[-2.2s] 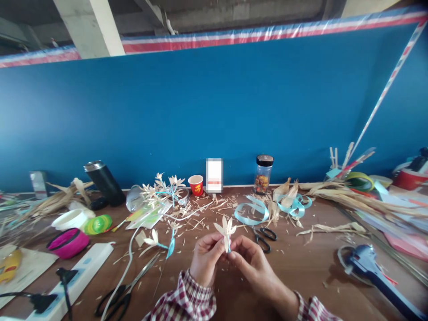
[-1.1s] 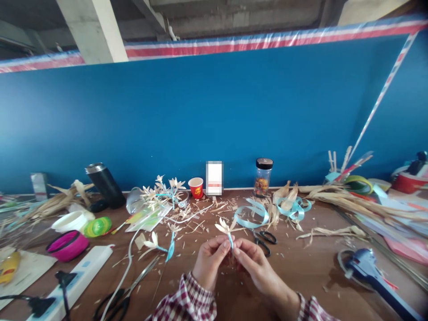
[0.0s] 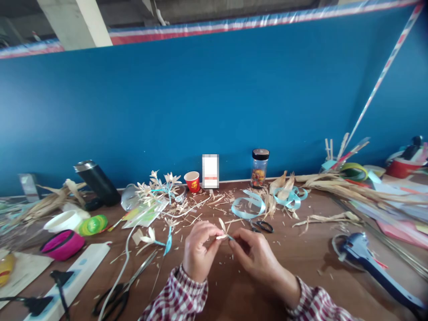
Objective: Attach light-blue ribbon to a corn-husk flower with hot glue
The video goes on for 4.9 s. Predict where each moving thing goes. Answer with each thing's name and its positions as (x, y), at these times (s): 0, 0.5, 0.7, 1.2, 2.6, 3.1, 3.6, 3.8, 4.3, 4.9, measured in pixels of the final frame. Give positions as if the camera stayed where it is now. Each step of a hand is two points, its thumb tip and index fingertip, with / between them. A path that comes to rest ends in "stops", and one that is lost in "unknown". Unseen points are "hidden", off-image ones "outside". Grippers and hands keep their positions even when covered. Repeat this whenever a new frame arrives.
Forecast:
left hand: (221, 235)/(223, 236) (222, 235)/(226, 234) (223, 236)/(227, 237) (225, 240)/(230, 241) (227, 241)/(230, 240) (222, 238)/(223, 228) (217, 228)/(223, 236) (220, 231)/(221, 240) (232, 244)/(231, 232) (214, 228)/(217, 221)
right hand: (231, 243)/(233, 249) (234, 238)/(232, 243) (234, 238)/(232, 244) (234, 242)/(234, 252) (235, 246)/(233, 256) (233, 241)/(231, 242) (229, 244)/(227, 244) (228, 246)/(228, 244) (231, 242)/(232, 238) (235, 238)/(234, 236)

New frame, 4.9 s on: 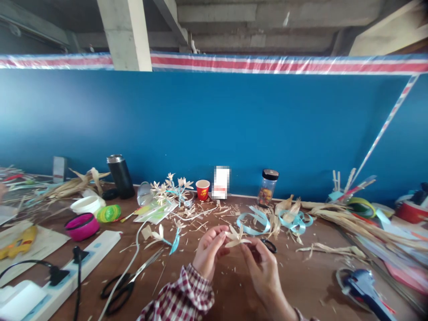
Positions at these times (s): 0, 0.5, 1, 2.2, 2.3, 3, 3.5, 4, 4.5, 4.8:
corn-husk flower with blue-wrapped stem: (237, 239) (235, 243) (234, 247) (236, 243) (234, 238) (216, 241) (243, 259) (232, 271) (236, 275) (236, 259)
corn-husk flower sprig with light-blue ribbon tail: (165, 241) (165, 241) (165, 241) hidden hidden hidden hidden (166, 238) (172, 236) (193, 230)
left hand: (226, 233)/(227, 228) (234, 243)/(236, 247) (234, 246)/(236, 250) (235, 243)/(236, 246) (233, 240)/(233, 244) (210, 245)/(211, 248) (203, 270)/(209, 274) (174, 250)/(168, 259) (178, 256)/(174, 260) (199, 252)/(197, 247)
right hand: (243, 247)/(241, 246) (241, 251)/(238, 250) (243, 253)/(240, 250) (242, 249)/(237, 246) (242, 247)/(236, 241) (283, 262)/(273, 250) (252, 311)/(243, 299) outside/(239, 314) outside (244, 303)/(240, 296)

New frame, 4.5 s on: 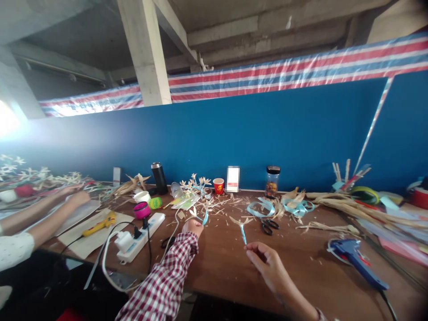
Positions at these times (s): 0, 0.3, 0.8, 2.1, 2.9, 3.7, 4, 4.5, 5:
corn-husk flower with blue-wrapped stem: (241, 226) (241, 218) (232, 202) (233, 206) (231, 205) (238, 202) (236, 203) stops
corn-husk flower sprig with light-blue ribbon tail: (199, 217) (213, 210) (224, 209) (234, 217) (232, 212) (234, 208) (234, 212) stops
left hand: (204, 227)/(202, 228) (218, 221)/(217, 219) (235, 213)/(231, 211) (241, 216)/(238, 216) (239, 218)/(236, 217) (242, 218)/(238, 219) (243, 220)/(240, 217) (242, 221)/(237, 219) (241, 220)/(239, 221)
right hand: (247, 250)/(245, 251) (246, 238)/(244, 239) (235, 221)/(234, 223) (240, 222)/(242, 227) (246, 211)/(245, 216) (245, 212)/(244, 219) (244, 212)/(245, 219) (244, 212)/(244, 218) (244, 214)/(247, 216)

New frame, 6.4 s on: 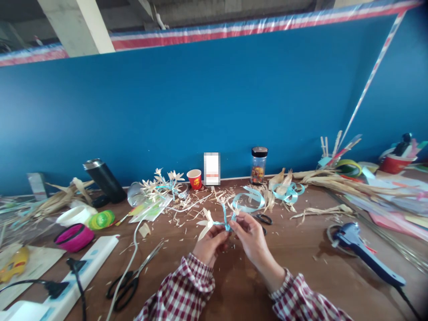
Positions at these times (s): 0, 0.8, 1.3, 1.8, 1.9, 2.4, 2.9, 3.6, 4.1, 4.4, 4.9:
left hand: (230, 231)/(227, 228) (228, 229)/(223, 226) (228, 228)/(224, 226) (228, 229)/(225, 230) (228, 229)/(225, 229) (226, 228)/(223, 227) (226, 228)/(226, 230) (226, 227)/(223, 227) (223, 226)/(222, 226) (223, 226)/(221, 225) (227, 230)/(224, 230)
right hand: (230, 222)/(232, 218) (233, 220)/(237, 211) (232, 220)/(235, 212) (232, 219)/(233, 220) (232, 220)/(233, 221) (228, 223)/(231, 224) (230, 226)/(233, 230) (229, 224)/(230, 228) (228, 230)/(226, 230) (230, 226)/(228, 225) (228, 229)/(232, 226)

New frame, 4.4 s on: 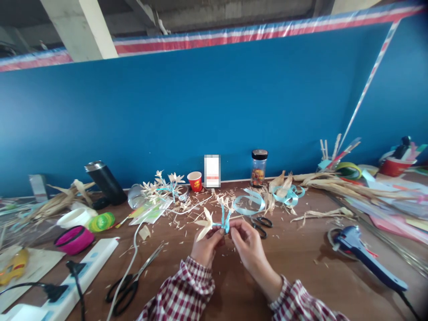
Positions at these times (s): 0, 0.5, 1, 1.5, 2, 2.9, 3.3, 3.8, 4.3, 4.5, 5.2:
corn-husk flower with blue-wrapped stem: (223, 207) (227, 208) (228, 208) (231, 208) (226, 207) (230, 209) stops
corn-husk flower sprig with light-blue ribbon tail: (213, 225) (213, 225) (217, 230) (221, 229) (212, 224) (220, 230) (229, 235) (230, 237) (225, 234) (222, 232) (224, 226)
left hand: (223, 229)/(221, 227) (227, 232)/(224, 233) (229, 233)/(228, 229) (231, 236)/(229, 234) (225, 232)/(221, 234) (230, 235)/(229, 230) (235, 240)/(229, 235) (236, 241)/(231, 224) unknown

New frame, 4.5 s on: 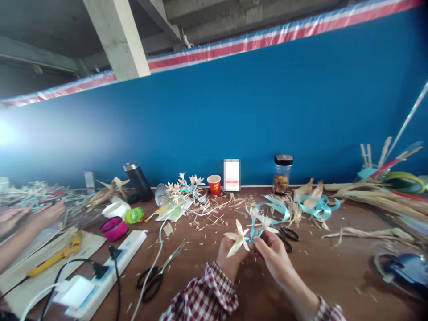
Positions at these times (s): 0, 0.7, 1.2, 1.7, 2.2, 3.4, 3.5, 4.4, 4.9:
corn-husk flower with blue-wrapped stem: (253, 217) (255, 215) (252, 211) (253, 212) (254, 213) (252, 213) (252, 213) (271, 208) (245, 212)
corn-husk flower sprig with light-blue ribbon tail: (244, 238) (246, 232) (240, 226) (241, 227) (241, 226) (241, 226) (241, 227) (233, 222) (235, 229)
left hand: (255, 243)/(256, 243) (250, 235)/(253, 237) (249, 238)/(249, 238) (252, 240)/(251, 239) (250, 237)/(248, 235) (252, 241)/(249, 236) (252, 241)/(248, 236) (239, 229)/(235, 229) (247, 235)/(244, 237)
right hand: (250, 235)/(252, 238) (252, 233)/(258, 237) (252, 233)/(255, 227) (251, 234)/(253, 230) (250, 234)/(253, 235) (250, 233)/(252, 239) (251, 233)/(251, 239) (270, 221)/(270, 225) (253, 233)/(256, 235)

